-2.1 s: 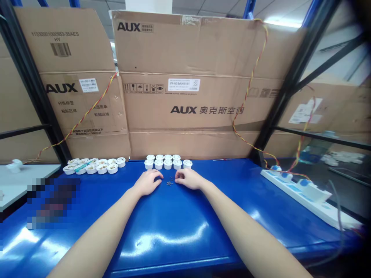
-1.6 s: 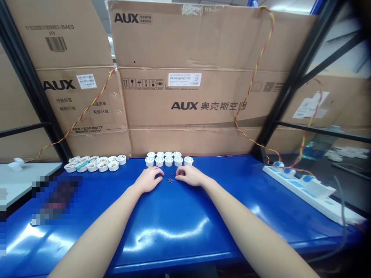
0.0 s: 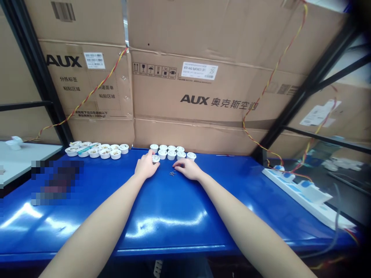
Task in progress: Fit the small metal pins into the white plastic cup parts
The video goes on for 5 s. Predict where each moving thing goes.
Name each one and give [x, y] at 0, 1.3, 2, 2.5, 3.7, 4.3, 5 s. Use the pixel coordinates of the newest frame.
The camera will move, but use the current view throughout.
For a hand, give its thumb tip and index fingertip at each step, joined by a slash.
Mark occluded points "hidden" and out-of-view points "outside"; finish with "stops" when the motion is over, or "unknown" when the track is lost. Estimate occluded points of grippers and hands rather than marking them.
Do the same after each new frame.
white plastic cup part: [156, 159] [171, 163] [170, 162] [169, 162] [196, 165] [200, 165] [206, 165]
white plastic cup part: [191, 157] [191, 157] [191, 157] [191, 157] [191, 157] [191, 159] [163, 158]
left hand: [158, 162]/[155, 155] [171, 167]/[175, 157] [173, 166]/[174, 156] [172, 166]/[174, 157] [168, 165]/[168, 154] [165, 165]/[166, 159] [167, 165]/[164, 157]
right hand: [175, 167]/[172, 167] [172, 160]/[172, 160] [171, 160]/[171, 159] [172, 161]/[171, 160] [193, 164]/[197, 162] [193, 161]/[193, 159] [178, 168]/[176, 167]

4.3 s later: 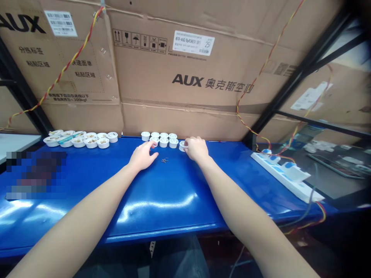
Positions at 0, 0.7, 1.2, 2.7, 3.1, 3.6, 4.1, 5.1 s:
white plastic cup part: [197, 152] [207, 154] stops
white plastic cup part: [183, 145] [154, 146] [154, 147] [162, 147] [161, 146] [163, 147] [190, 151] [197, 150]
small metal pin: hidden hidden [166, 158] [165, 146] [165, 144] hidden hidden hidden
right hand: [185, 148]/[186, 146] [170, 155]/[168, 154] [168, 158]/[166, 158] [165, 146]/[166, 151] [166, 142]/[165, 149] [161, 152]/[160, 140] [185, 150]/[191, 147] [170, 160]/[168, 161]

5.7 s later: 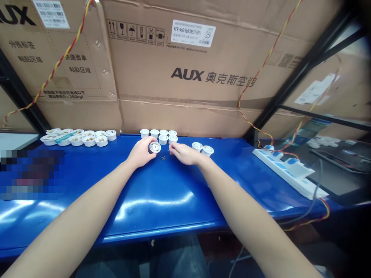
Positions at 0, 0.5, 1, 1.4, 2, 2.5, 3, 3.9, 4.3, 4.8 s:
white plastic cup part: [154, 148] [161, 148] [163, 148] [162, 146] [164, 146] [186, 146] [189, 147] [195, 147] stops
white plastic cup part: [163, 139] [163, 139] [163, 139] [163, 139] [163, 139] [163, 139] [163, 139] [153, 147] stops
small metal pin: [170, 150] [166, 144] [167, 144] [166, 142] hidden hidden hidden hidden hidden hidden
left hand: [155, 152]/[158, 144] [161, 155]/[167, 140] [163, 155]/[168, 141] [164, 153]/[166, 140] [165, 153]/[166, 140] [153, 147]/[153, 141] [156, 151]/[156, 148] [155, 152]/[156, 144] stops
right hand: [171, 149]/[171, 153] [167, 146]/[167, 150] [168, 146]/[168, 149] [166, 143]/[167, 147] [162, 150]/[160, 140] [181, 148]/[184, 143] [171, 145]/[173, 136] [166, 158]/[162, 157] [166, 158]/[163, 158] [169, 164]/[167, 163]

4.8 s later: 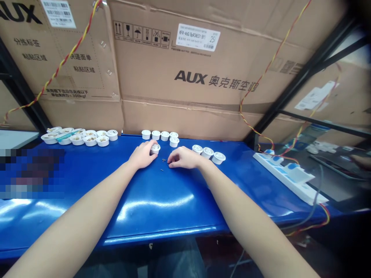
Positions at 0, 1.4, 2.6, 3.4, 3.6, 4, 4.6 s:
white plastic cup part: [155, 149] [163, 153] [191, 148] [196, 148] stops
white plastic cup part: [174, 142] [174, 142] [174, 142] [155, 150] [154, 150] stops
small metal pin: [168, 164] [166, 152] hidden hidden hidden hidden hidden
left hand: [156, 154]/[158, 146] [166, 157]/[169, 148] [165, 154]/[165, 141] [157, 154]/[163, 146] [157, 155]/[161, 146] [154, 154]/[158, 145] [154, 154]/[155, 143]
right hand: [170, 167]/[168, 165] [166, 153]/[165, 153] [187, 146]/[190, 145] [169, 157]/[168, 158] [166, 167]/[165, 165] stops

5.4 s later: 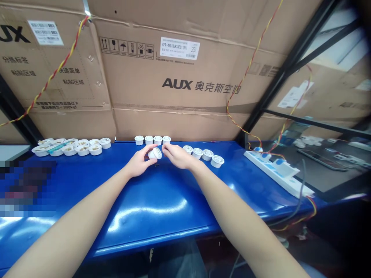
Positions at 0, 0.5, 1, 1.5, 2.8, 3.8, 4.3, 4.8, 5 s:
white plastic cup part: [155, 154] [156, 156] [156, 157] [155, 155] [156, 152] [186, 149] stops
white plastic cup part: [166, 140] [166, 140] [166, 140] [166, 140] [166, 140] [166, 140] [167, 141] [147, 153] [147, 153]
left hand: [157, 160]/[159, 146] [158, 162]/[161, 149] [159, 162]/[162, 149] [159, 160]/[160, 146] [159, 159]/[157, 146] [148, 151]/[147, 147] [146, 152]/[146, 149] [148, 157]/[151, 150] [149, 157]/[150, 150]
right hand: [163, 150]/[163, 154] [162, 154]/[163, 157] [163, 155]/[163, 158] [161, 151]/[162, 156] [159, 148]/[159, 148] [183, 148]/[185, 143] [168, 146]/[167, 140] [164, 158]/[159, 158] [160, 166]/[159, 164]

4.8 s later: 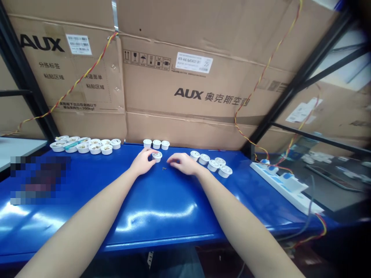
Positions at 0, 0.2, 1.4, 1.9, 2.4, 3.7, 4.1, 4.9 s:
white plastic cup part: [157, 156] [156, 156] [156, 157] [157, 157] [160, 157] [168, 153] [187, 153] [187, 154]
white plastic cup part: [165, 145] [165, 145] [165, 145] [165, 145] [165, 145] [165, 145] [165, 145] [154, 156]
small metal pin: hidden hidden [165, 168] [165, 167] [167, 155] hidden hidden hidden
left hand: [156, 160]/[159, 154] [157, 160]/[159, 154] [157, 161]/[159, 154] [158, 161]/[159, 154] [160, 161]/[163, 153] [165, 161]/[165, 146] [157, 159]/[156, 153] [155, 160]/[158, 151]
right hand: [171, 163]/[167, 162] [168, 169]/[166, 168] [166, 169]/[165, 169] [168, 169]/[166, 170] [167, 156]/[168, 160] [165, 157]/[165, 147] [183, 152]/[188, 149] [168, 165]/[164, 162]

